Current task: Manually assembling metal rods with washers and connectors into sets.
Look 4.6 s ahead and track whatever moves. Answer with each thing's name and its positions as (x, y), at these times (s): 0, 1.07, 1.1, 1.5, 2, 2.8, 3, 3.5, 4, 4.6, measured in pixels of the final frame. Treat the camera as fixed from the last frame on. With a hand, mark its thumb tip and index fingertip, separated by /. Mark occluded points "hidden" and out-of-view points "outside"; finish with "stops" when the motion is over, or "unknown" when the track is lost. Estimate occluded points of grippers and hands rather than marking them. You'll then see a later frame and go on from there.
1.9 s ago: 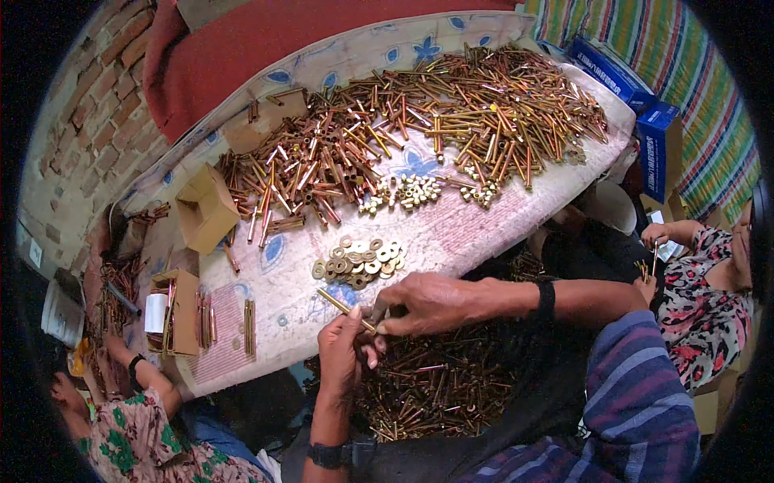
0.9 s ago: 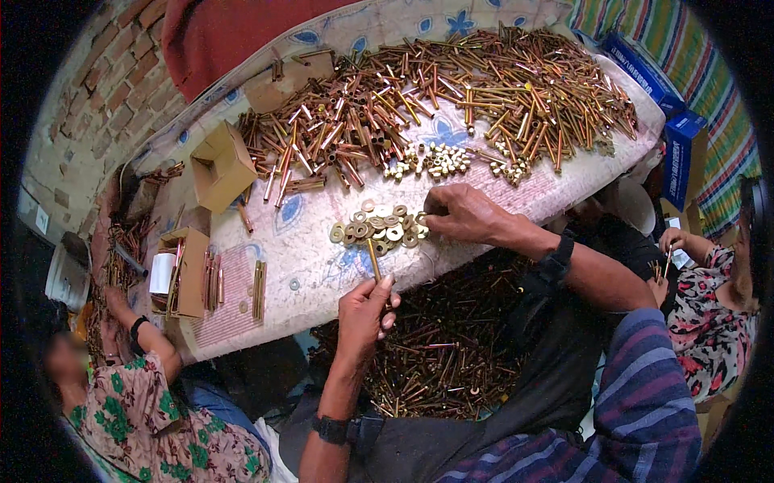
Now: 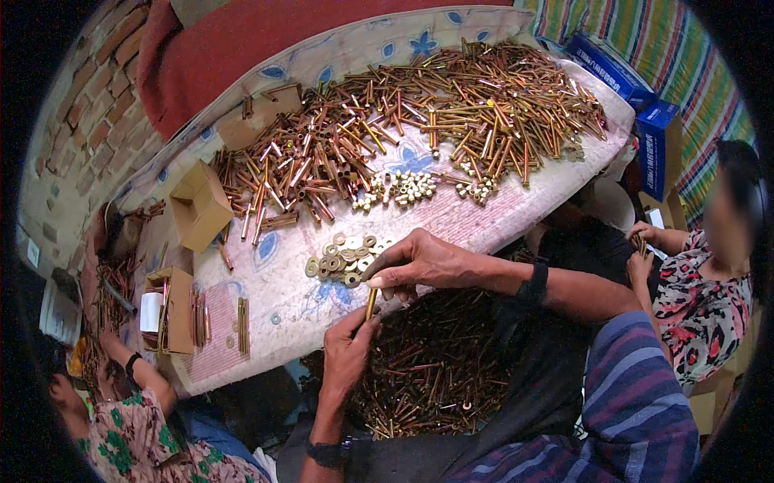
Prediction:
flat metal washer: (375, 285) (371, 310) (372, 310) (370, 310) (369, 309) (365, 320) hidden hidden hidden hidden
copper-colored metal sleeve: hidden hidden hidden (424, 165) (375, 251) (372, 296) (376, 290) (370, 298) stops
small metal cone nut: hidden hidden hidden hidden hidden hidden hidden hidden (382, 242) (373, 271)
left hand: (374, 320)/(374, 306) (380, 318)/(383, 320) (381, 318)/(383, 321) (377, 316)/(383, 320) (374, 319)/(378, 307) (368, 317)/(370, 303) (372, 319)/(373, 309) (374, 319)/(373, 310) (371, 316)/(374, 312) (366, 318)/(366, 308)
right hand: (376, 284)/(369, 283) (448, 172)/(445, 165) (450, 173)/(448, 167) (429, 177)/(432, 164) (377, 261)/(365, 238) (370, 298)/(379, 284) (372, 308)/(376, 294) (406, 213)/(418, 201) (386, 243)/(383, 243) (389, 279)/(375, 268)

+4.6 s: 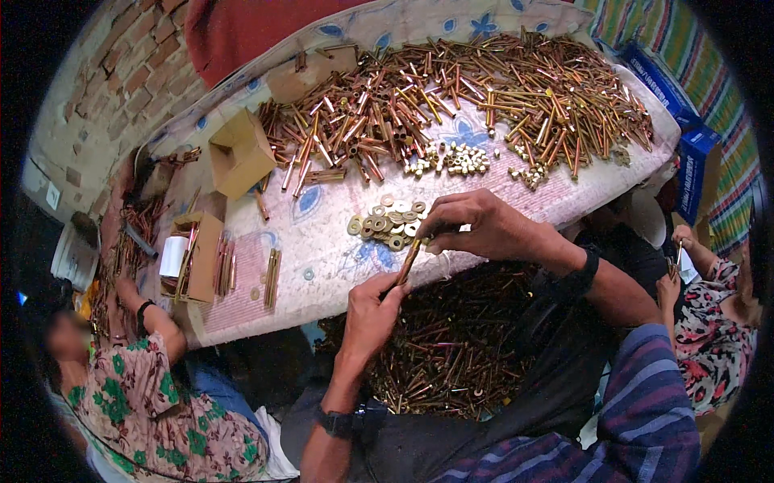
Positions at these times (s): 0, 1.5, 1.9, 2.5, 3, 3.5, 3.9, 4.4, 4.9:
brass-colored threaded bolt: (409, 262) (415, 295) (421, 278) (426, 285) (422, 286) (427, 285) (425, 288) (417, 291) (415, 294)
copper-colored metal sleeve: (408, 266) (408, 300) (416, 283) (420, 291) (418, 292) (424, 290) (422, 291) (415, 293) (414, 295)
small metal cone nut: (422, 238) (437, 274) (436, 257) (440, 270) (438, 269) (443, 261) (438, 273) (429, 278) hidden
left hand: (403, 286)/(403, 277) (410, 309)/(413, 296) (408, 302)/(409, 293) (412, 313)/(413, 302) (411, 309)/(413, 297) (416, 312)/(414, 303) (412, 316)/(409, 306) stops
right hand: (437, 248)/(424, 234) (445, 273)/(458, 259) (444, 261)/(442, 251) (440, 267)/(456, 257) (443, 271)/(452, 261) (449, 267)/(444, 259) (438, 268)/(459, 262) (438, 273)/(452, 263) (430, 275)/(451, 265)

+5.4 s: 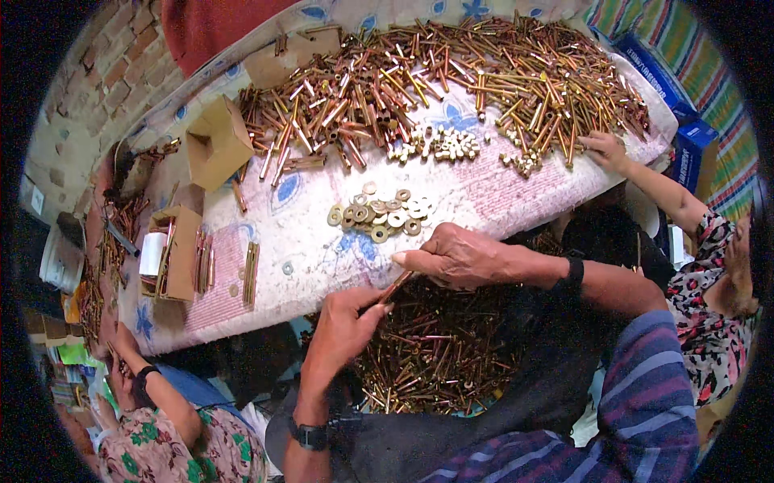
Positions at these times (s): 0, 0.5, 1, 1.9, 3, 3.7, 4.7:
brass-colored threaded bolt: hidden hidden hidden (391, 264) (356, 249) (376, 257) (343, 237)
flat metal washer: hidden hidden hidden hidden (402, 177) (381, 231) (344, 265)
left hand: (388, 308)/(384, 297) (372, 292)/(376, 294) (377, 291)/(379, 293) (377, 283)/(369, 255) (360, 271)/(366, 278) (379, 276)/(387, 281) (354, 265)/(364, 271)
right hand: (403, 265)/(441, 274) (409, 291)/(443, 286) (425, 104)/(441, 102) (424, 249)/(433, 250) (398, 179)/(414, 189) (380, 229)/(377, 232) (396, 110)/(413, 111)

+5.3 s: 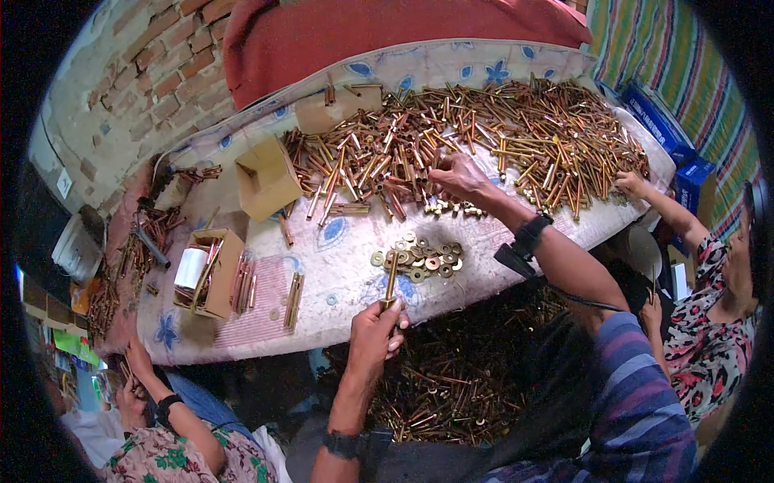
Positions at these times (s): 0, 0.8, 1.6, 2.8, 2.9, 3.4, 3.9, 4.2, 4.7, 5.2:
brass-colored threaded bolt: (392, 279) (414, 289) (400, 289) (413, 296) (414, 296) (417, 298) (423, 305) stops
flat metal washer: (388, 303) (403, 315) hidden hidden hidden hidden hidden hidden hidden hidden
copper-colored metal sleeve: (435, 163) (433, 239) (399, 294) (410, 300) (410, 301) (414, 303) (419, 308) stops
small metal cone nut: hidden hidden hidden (428, 272) (429, 273) (435, 277) (441, 287) hidden hidden hidden
left hand: (399, 302)/(404, 309) (415, 316)/(418, 324) (404, 314)/(409, 321) (413, 319)/(416, 324) (413, 319)/(417, 325) (410, 323)/(413, 329) (413, 328)/(412, 334) (417, 328)/(416, 335) (420, 326)/(416, 339) (419, 326)/(421, 331)
right hand: (431, 173)/(438, 179) (428, 256)/(426, 260) (441, 221)/(436, 212) (435, 275)/(426, 268) (435, 279)/(426, 272) (440, 285)/(432, 274) (440, 284)/(453, 277) (440, 287)/(455, 281) stops

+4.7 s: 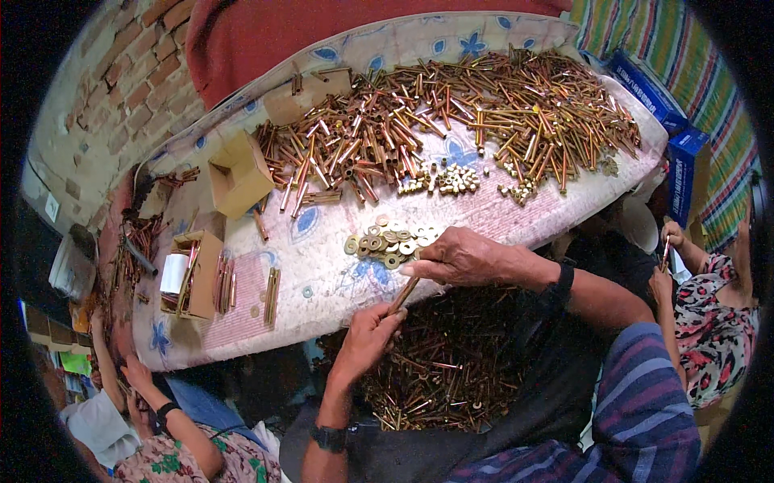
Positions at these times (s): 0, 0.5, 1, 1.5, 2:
brass-colored threaded bolt: (404, 295) (404, 294) (404, 295) (404, 294) (432, 306)
copper-colored metal sleeve: (403, 296) (403, 295) (402, 296) (403, 295) (428, 310)
left hand: (403, 313)/(400, 326) (402, 312)/(405, 317) (404, 315)/(405, 320) (401, 314)/(401, 323) (425, 328)/(415, 335)
right hand: (414, 273)/(434, 270) (416, 272)/(436, 269) (416, 279)/(437, 272) (414, 273)/(441, 276) (465, 149)/(479, 156)

